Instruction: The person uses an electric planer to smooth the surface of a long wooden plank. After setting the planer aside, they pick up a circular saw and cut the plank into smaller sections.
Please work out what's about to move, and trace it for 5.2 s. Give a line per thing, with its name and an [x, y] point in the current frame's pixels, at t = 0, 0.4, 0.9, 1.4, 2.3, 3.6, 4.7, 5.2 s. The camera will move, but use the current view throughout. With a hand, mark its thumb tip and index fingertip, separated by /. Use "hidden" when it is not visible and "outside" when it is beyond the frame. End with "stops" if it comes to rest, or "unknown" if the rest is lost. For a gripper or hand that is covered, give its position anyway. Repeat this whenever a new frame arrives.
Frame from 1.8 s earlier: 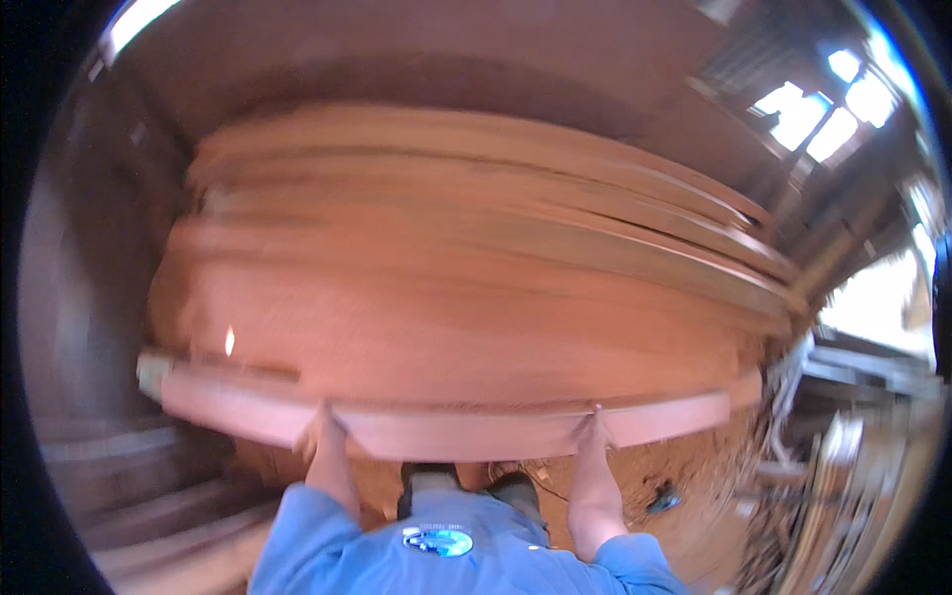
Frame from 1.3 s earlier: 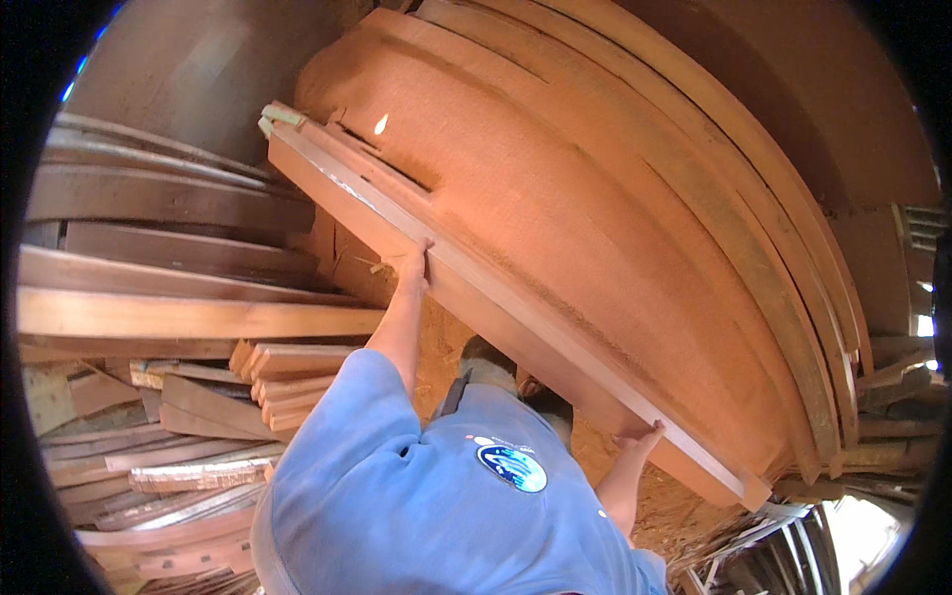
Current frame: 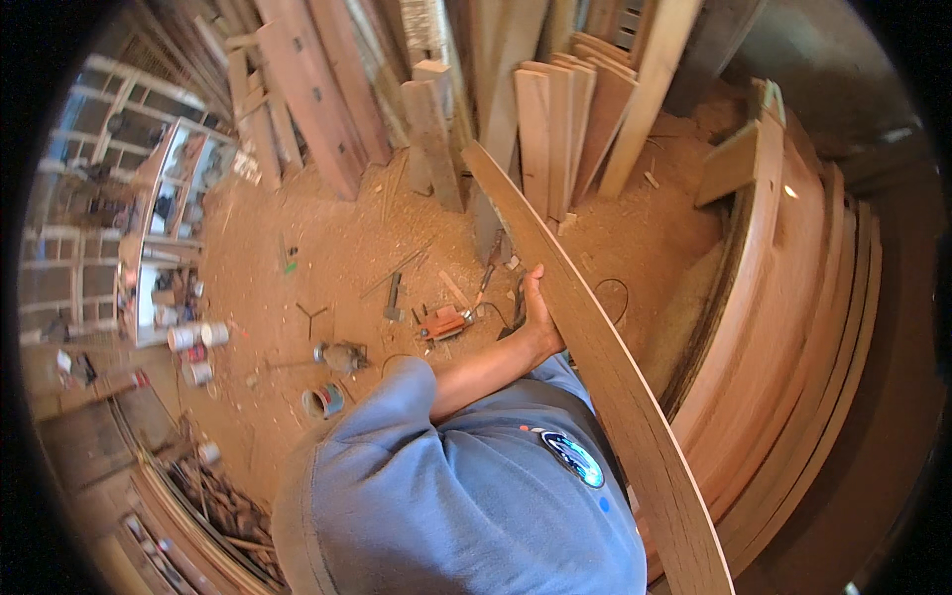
wide pinkish wooden plank: [607, 369] [552, 323] [438, 206] [367, 103] [245, 10] [888, 480] stops
left hand: [537, 264]/[580, 271] [428, 245]/[473, 233] [344, 190]/[373, 178] [324, 169]/[344, 159] [262, 61]/[229, 64] [456, 278]/[461, 279] [609, 390]/[597, 368] [646, 345]/[631, 333]
right hand: [755, 551]/[769, 523] [789, 446]/[798, 400] [561, 66]/[601, 64] outside outside [472, 277]/[480, 288] [468, 469]/[471, 467] [585, 536]/[584, 534]

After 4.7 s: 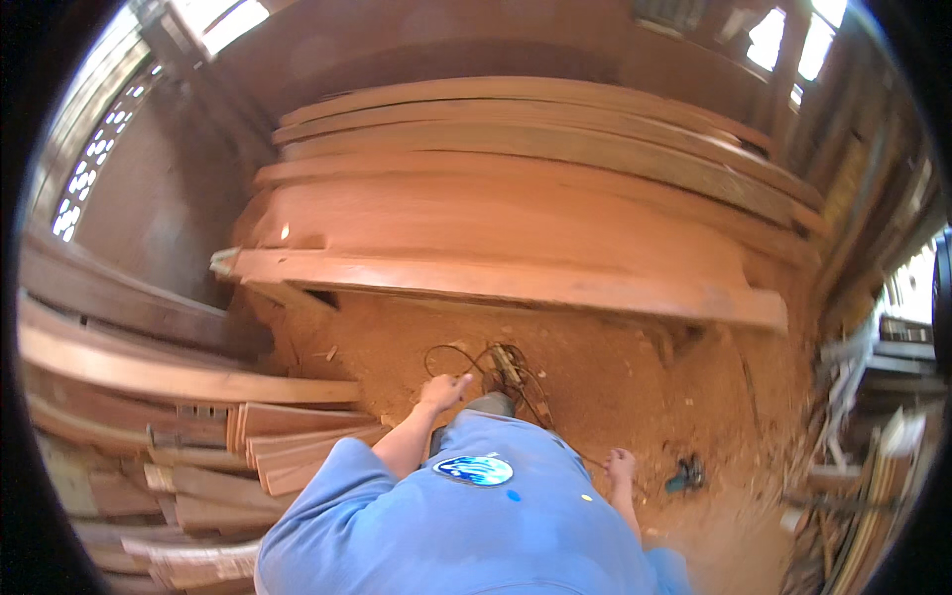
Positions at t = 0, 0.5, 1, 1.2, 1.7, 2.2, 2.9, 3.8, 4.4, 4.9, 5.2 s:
long thick wooden beam: [535, 144] [535, 144] [564, 177] [569, 186] [568, 200] [574, 203] [568, 198] stops
left hand: [470, 379]/[460, 392] [424, 356]/[424, 367] [472, 306]/[467, 321] [520, 225]/[504, 225] [576, 159]/[562, 139] [573, 166]/[568, 140] [534, 162]/[535, 139] [538, 160]/[535, 140] stops
right hand: [612, 451]/[612, 447] [628, 319]/[629, 318] [627, 169]/[635, 155] [629, 170]/[641, 152] [619, 168]/[633, 152] [624, 167]/[637, 157] [621, 146]/[632, 158] [627, 151]/[635, 157] [630, 149]/[637, 154] [633, 153]/[638, 155] [632, 159]/[637, 157]

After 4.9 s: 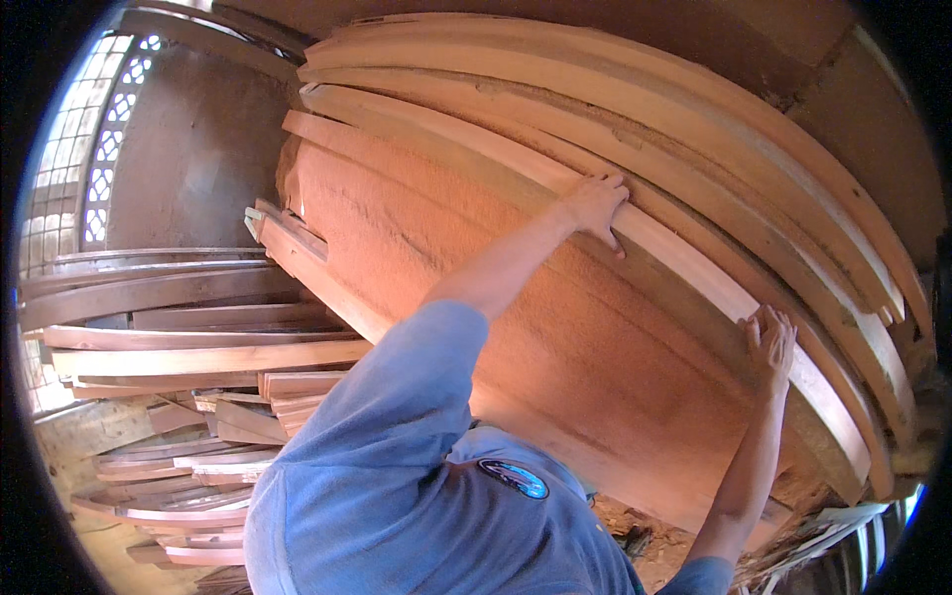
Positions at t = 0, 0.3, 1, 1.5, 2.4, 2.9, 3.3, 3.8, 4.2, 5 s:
long thick wooden beam: [662, 256] [653, 251] [576, 312] [545, 304] [460, 251] [442, 369] [472, 394] [468, 385] [526, 414] [618, 488]
left hand: [614, 256]/[622, 200] [609, 253]/[621, 199] [526, 359]/[527, 325] [444, 273]/[435, 235] [406, 235]/[421, 207] [394, 354]/[407, 331] [424, 380]/[438, 361] [371, 341]/[381, 316] [409, 354]/[420, 314] [619, 514]/[657, 496]
right hand: [757, 314]/[764, 319] [750, 318]/[762, 313] [668, 416]/[688, 410] [647, 412]/[673, 398] [602, 363]/[622, 319] [611, 484]/[625, 458] [616, 483]/[628, 467] [548, 439]/[554, 421] [534, 434]/[545, 416] [537, 561]/[544, 568]

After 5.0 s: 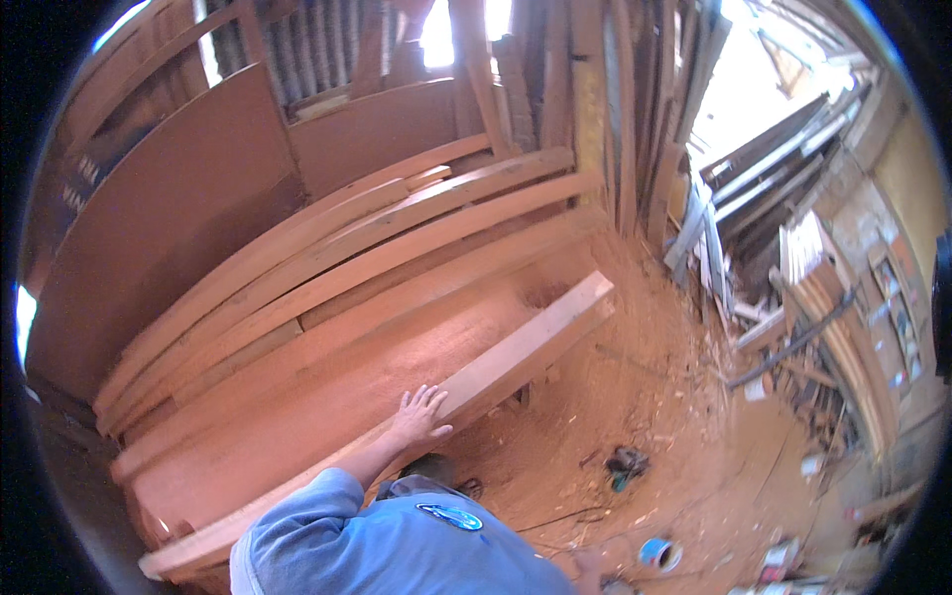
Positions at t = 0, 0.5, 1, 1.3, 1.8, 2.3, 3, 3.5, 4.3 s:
long thick wooden beam: [416, 421] [361, 447] [341, 441] [343, 438] [450, 395] [494, 364] [448, 367] [498, 349] [519, 339]
teal circular saw: [626, 467] [626, 467] [626, 467] [626, 467] [626, 467] [626, 467] [624, 464] [683, 423] [674, 239]
left hand: [450, 431]/[443, 392] [442, 435]/[448, 398] [440, 424]/[446, 395] [439, 424]/[443, 396] [471, 405]/[465, 365] [558, 311]/[560, 279] [539, 303]/[532, 273] [551, 326]/[558, 294] [595, 333]/[576, 314]
right hand: [569, 550]/[587, 546] [530, 492]/[543, 482] [508, 459]/[515, 449] [507, 457]/[516, 448] [541, 481]/[546, 478] [583, 465]/[585, 465] [597, 477]/[602, 467] [688, 427]/[683, 429] [693, 245]/[687, 235]

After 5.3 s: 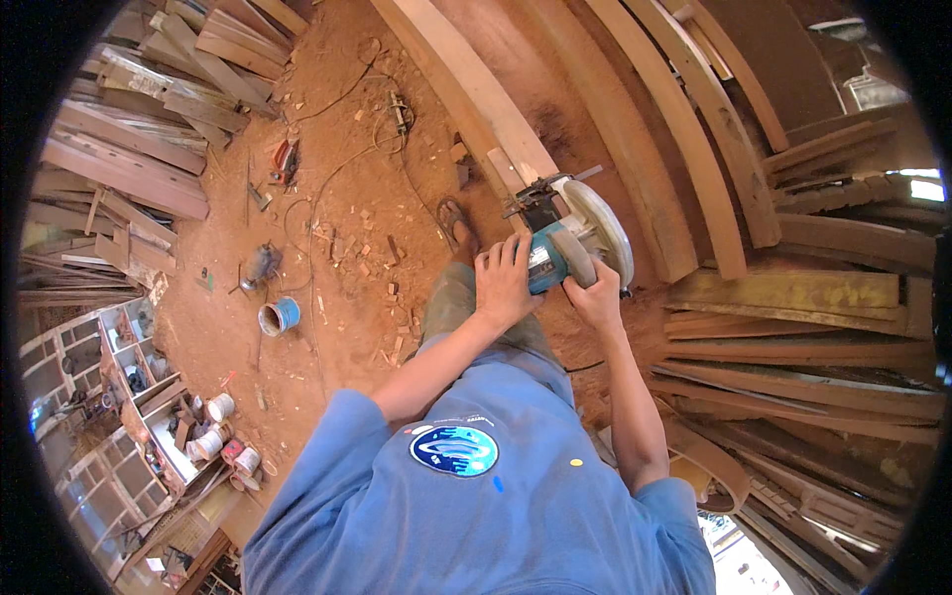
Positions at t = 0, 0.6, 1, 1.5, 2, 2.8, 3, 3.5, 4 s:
teal circular saw: [571, 242] [574, 224] [573, 220] [572, 215] [571, 209] stops
left hand: [540, 298]/[528, 236] [538, 289]/[530, 222] [536, 287]/[529, 219] [534, 283]/[528, 216] [530, 275]/[522, 210] [522, 266]/[515, 199] stops
right hand: [567, 278]/[570, 256] [564, 271]/[569, 250] [562, 270]/[568, 252] [560, 267]/[566, 250] [555, 259]/[559, 245] [543, 251]/[551, 231] stops

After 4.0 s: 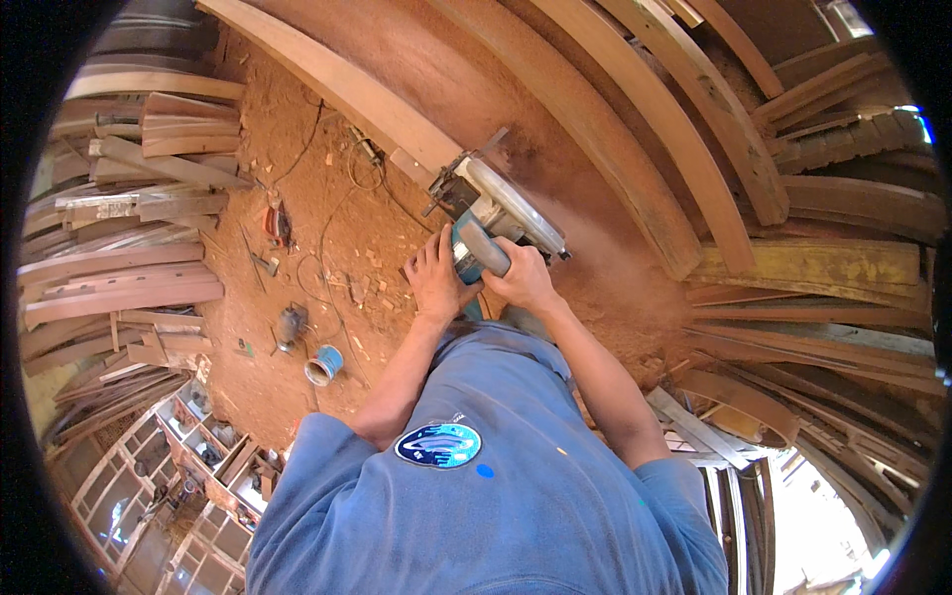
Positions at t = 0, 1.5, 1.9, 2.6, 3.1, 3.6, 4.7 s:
teal circular saw: [491, 220] [491, 218] [489, 212] [486, 205] [484, 204] stops
left hand: [477, 282]/[447, 226] [461, 273]/[436, 220] [461, 269]/[434, 217] [458, 263]/[432, 212] [455, 262]/[429, 211] [452, 258]/[427, 206] [452, 253]/[425, 204]
right hand: [486, 273]/[490, 248] [471, 268]/[475, 241] [467, 262]/[473, 241] [467, 255]/[473, 237] [462, 254]/[468, 235] [461, 248]/[468, 233] [458, 244]/[464, 226]

